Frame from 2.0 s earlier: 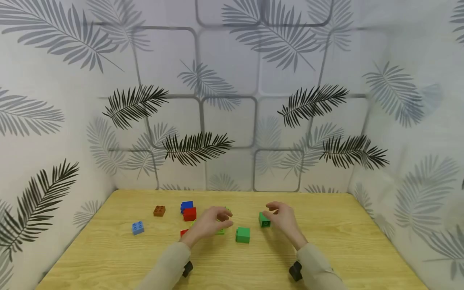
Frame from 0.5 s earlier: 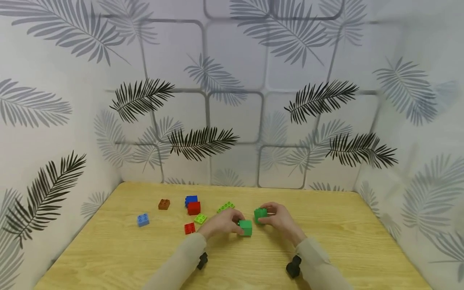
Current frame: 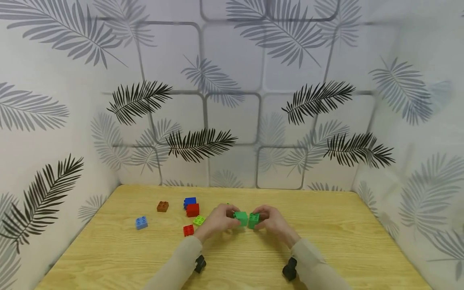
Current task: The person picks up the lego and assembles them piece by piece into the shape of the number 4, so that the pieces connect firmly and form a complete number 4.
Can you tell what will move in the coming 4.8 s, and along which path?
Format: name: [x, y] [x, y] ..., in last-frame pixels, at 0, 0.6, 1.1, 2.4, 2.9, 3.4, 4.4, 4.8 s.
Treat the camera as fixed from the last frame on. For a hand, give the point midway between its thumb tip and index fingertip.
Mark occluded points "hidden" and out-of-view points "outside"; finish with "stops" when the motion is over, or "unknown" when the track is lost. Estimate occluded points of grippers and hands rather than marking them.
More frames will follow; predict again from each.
green square brick: [254, 220] [247, 224] [246, 227] stops
long lime green plate: [223, 228] [223, 228] [223, 228] [223, 228] [223, 228] [219, 226] [224, 212] [227, 204]
left hand: [242, 212] [243, 207] [248, 208] [249, 211] [232, 210] [225, 219] [231, 206] [235, 197]
right hand: [254, 214] [247, 217] [246, 218] [247, 207] stops

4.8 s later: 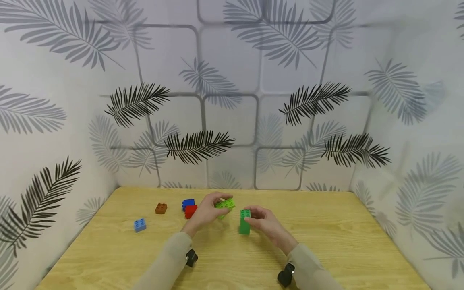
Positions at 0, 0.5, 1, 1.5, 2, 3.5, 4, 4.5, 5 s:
long lime green plate: [225, 205] [232, 208] [240, 212] stops
long lime green plate: [226, 209] [226, 209] [226, 209] [226, 209] [226, 209] [226, 209] [223, 212] [222, 217] [223, 220]
left hand: [233, 198] [241, 202] [247, 205] [247, 206] [248, 206] [224, 205] [225, 208] [222, 215] [221, 216]

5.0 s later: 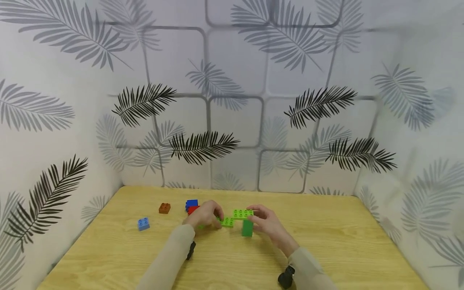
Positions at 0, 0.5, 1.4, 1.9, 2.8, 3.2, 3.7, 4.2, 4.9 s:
long lime green plate: [226, 222] [225, 207] [231, 207] [234, 210] stops
left hand: [224, 217] [227, 203] [234, 203] [237, 207] [243, 204] [243, 205] [243, 206] [242, 205] [229, 203]

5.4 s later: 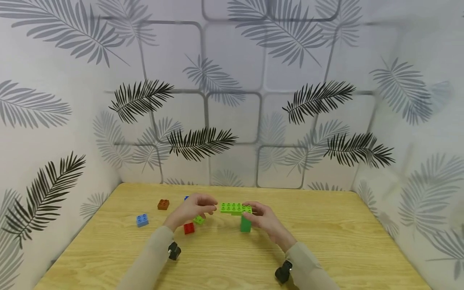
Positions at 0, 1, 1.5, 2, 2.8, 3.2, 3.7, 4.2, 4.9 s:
small flat red plate: [189, 229] [189, 228] [190, 227] [197, 221] [212, 212] [217, 212] [225, 214] stops
left hand: [219, 201] [195, 223] [195, 220] [204, 215] [221, 205] [226, 205] [232, 205] [233, 204] [232, 199]

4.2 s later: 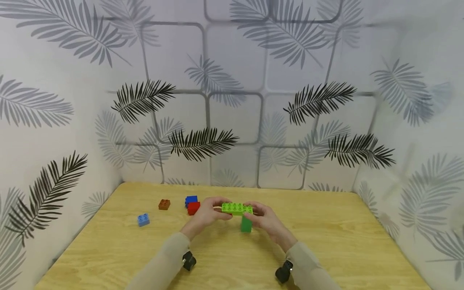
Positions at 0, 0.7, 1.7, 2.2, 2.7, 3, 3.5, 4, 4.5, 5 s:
small square lime green plate: [202, 220] [202, 220] [202, 220] [202, 219] [202, 223] [202, 224] [208, 217] [214, 198] [223, 195] [234, 197]
left hand: [234, 205] [232, 199] [210, 207] [206, 213] [207, 218] [209, 220] [213, 212] [220, 192] [229, 191] [237, 194]

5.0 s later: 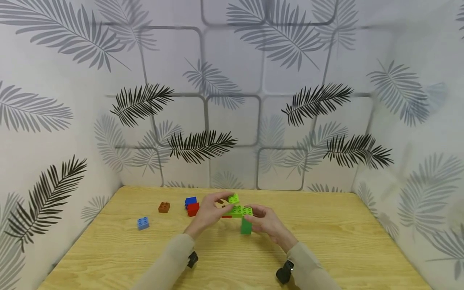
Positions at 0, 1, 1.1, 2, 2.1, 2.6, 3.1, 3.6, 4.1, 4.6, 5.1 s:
small square lime green plate: [233, 199] [247, 208] [247, 208] [247, 209] stops
left hand: [236, 195] [247, 204] [248, 204] [248, 206] [248, 206] [248, 207] [248, 206] [247, 207] [230, 196] [212, 197] [200, 199]

